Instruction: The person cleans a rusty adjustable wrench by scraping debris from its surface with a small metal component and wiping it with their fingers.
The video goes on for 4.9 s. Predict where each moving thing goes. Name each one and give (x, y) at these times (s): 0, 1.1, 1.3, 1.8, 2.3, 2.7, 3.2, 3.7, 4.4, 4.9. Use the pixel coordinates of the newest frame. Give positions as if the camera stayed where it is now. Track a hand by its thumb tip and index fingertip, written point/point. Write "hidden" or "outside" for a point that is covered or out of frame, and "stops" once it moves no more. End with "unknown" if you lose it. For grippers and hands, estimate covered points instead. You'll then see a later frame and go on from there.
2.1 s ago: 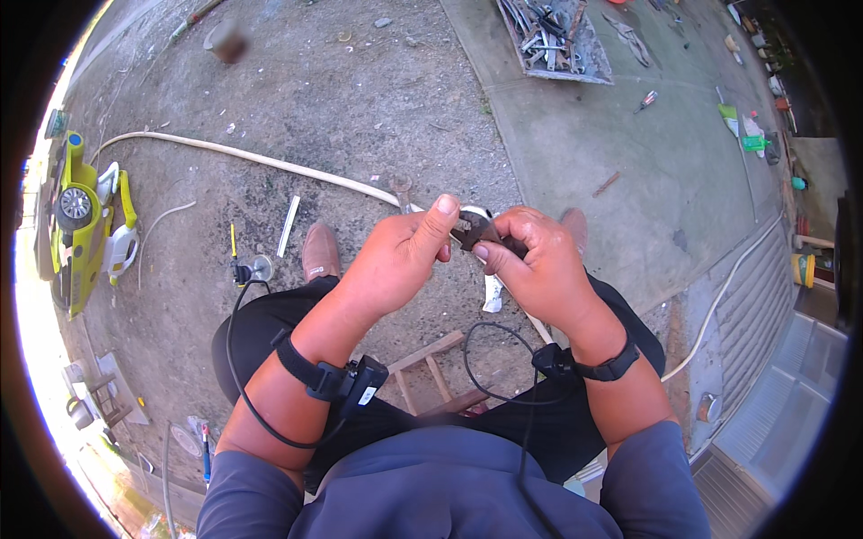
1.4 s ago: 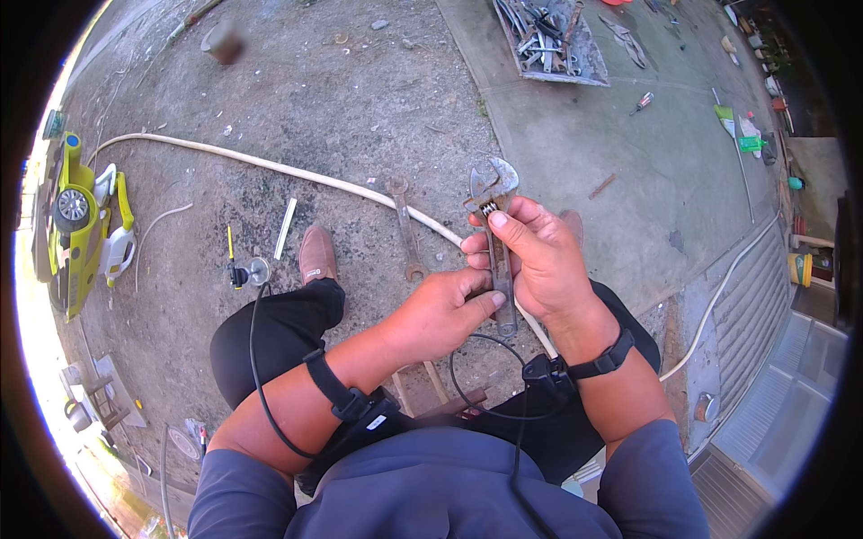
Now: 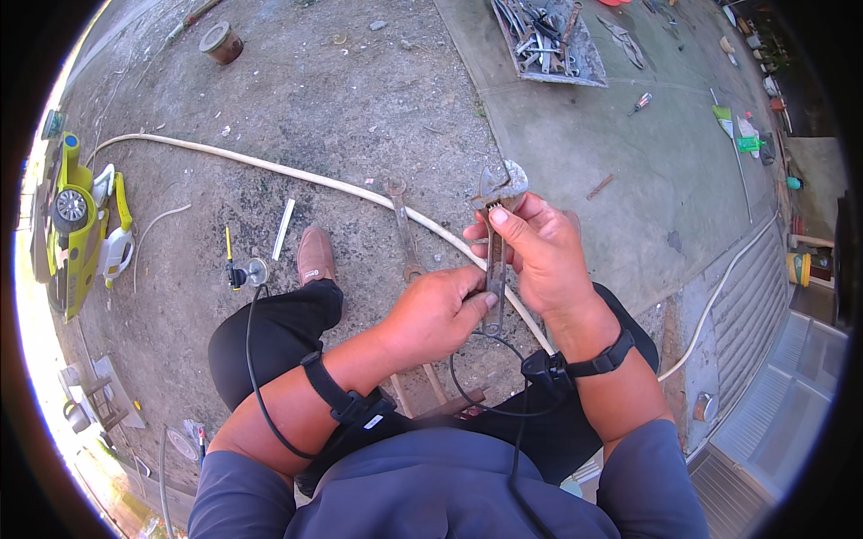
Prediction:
right hand: (497, 204)/(493, 212) (498, 208)/(493, 210) (496, 206)/(490, 209) (494, 213)/(482, 206) (493, 212)/(486, 216) (492, 217)/(483, 212) (491, 221)/(481, 212) (495, 216)/(486, 207) stops

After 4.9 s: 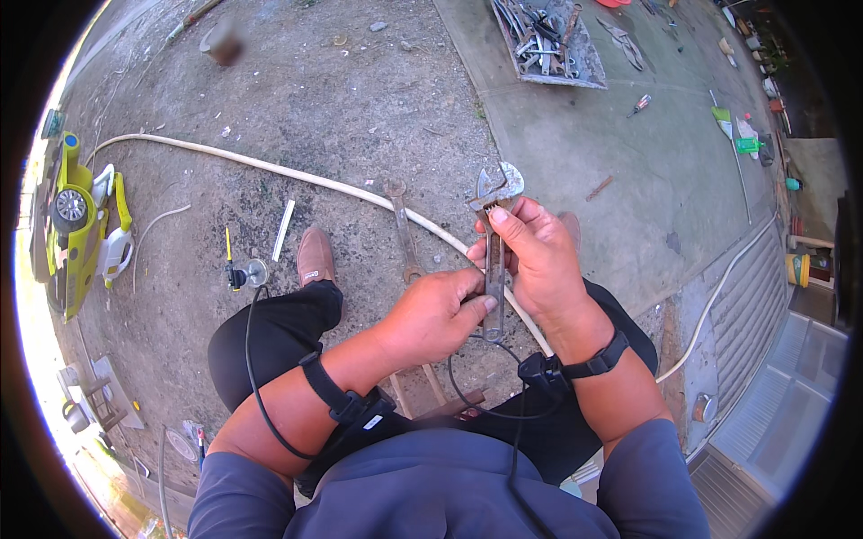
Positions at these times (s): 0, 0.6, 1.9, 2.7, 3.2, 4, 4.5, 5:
rusty adjustable wrench: (495, 243) (492, 267) (471, 293) stops
left hand: (489, 305)/(477, 304) (447, 220)/(457, 189) (451, 264)/(474, 210) (449, 255)/(475, 205) (448, 254)/(475, 205) (448, 257)/(473, 207) (453, 258)/(473, 210) (453, 253)/(476, 213)
right hand: (498, 211)/(490, 211) (489, 237)/(474, 241) (473, 269)/(457, 279) (467, 266)/(455, 279) (470, 261)/(454, 276) (465, 269)/(455, 279) (467, 268)/(459, 284) (474, 266)/(449, 276)

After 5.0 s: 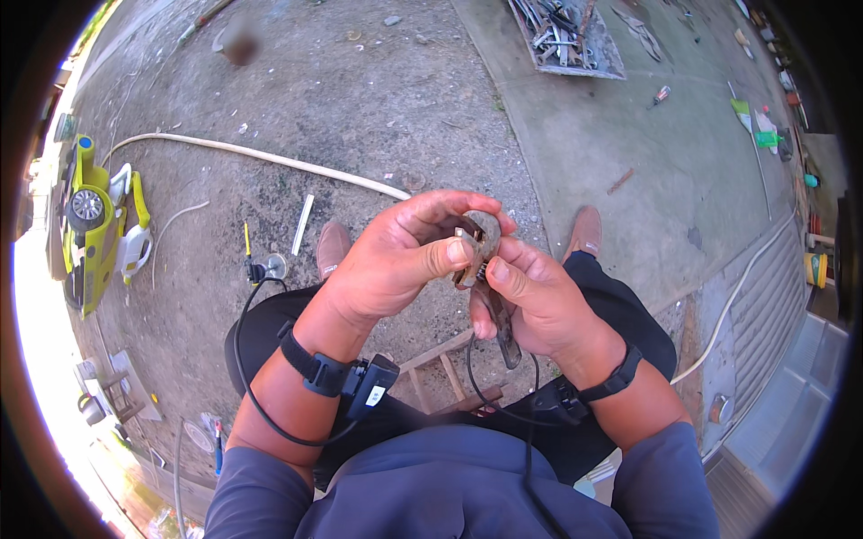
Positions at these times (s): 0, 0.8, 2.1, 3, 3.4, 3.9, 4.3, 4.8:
left hand: (470, 247)/(493, 206) (471, 251)/(496, 207) (478, 253)/(494, 210) (488, 240)/(488, 212) (486, 229)/(488, 211) (480, 215)/(484, 212) (478, 214)/(486, 211) (471, 216)/(489, 205)
right hand: (491, 261)/(466, 271) (487, 270)/(466, 279) (498, 266)/(476, 277) (510, 251)/(478, 283) (505, 253)/(477, 280) (501, 244)/(473, 268) (499, 246)/(472, 260) (490, 256)/(470, 261)

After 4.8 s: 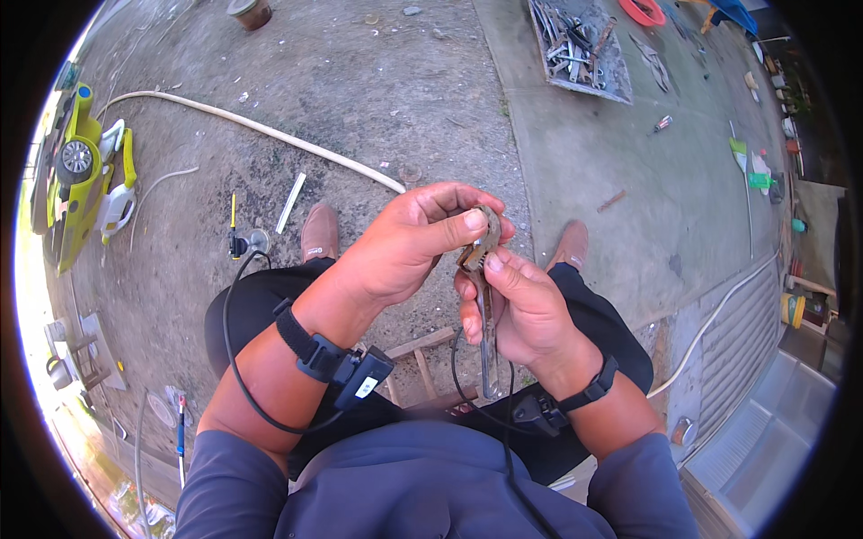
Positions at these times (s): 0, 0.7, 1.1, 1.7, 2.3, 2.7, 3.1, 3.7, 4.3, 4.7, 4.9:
rusty adjustable wrench: (483, 286) (481, 281) (482, 278) (491, 263) (549, 213) (553, 209) (534, 224) (520, 230) (517, 232) (519, 228) (525, 215)
left hand: (482, 215)/(497, 206) (481, 213)/(496, 202) (478, 210)/(493, 199) (480, 209)/(487, 198) (486, 229)/(491, 232) (493, 249)/(492, 245) (488, 213)/(482, 198) (479, 224)/(479, 197) (473, 227)/(471, 201) (445, 192)/(449, 176) (355, 133)/(362, 115)
right hand: (492, 256)/(470, 259) (487, 256)/(473, 261) (488, 253)/(474, 254) (483, 245)/(482, 251) (524, 212)/(540, 195) (537, 206)/(545, 187) (527, 222)/(521, 202) (517, 229)/(506, 205) (509, 234)/(507, 213) (508, 230)/(513, 213) (510, 216)/(516, 199)

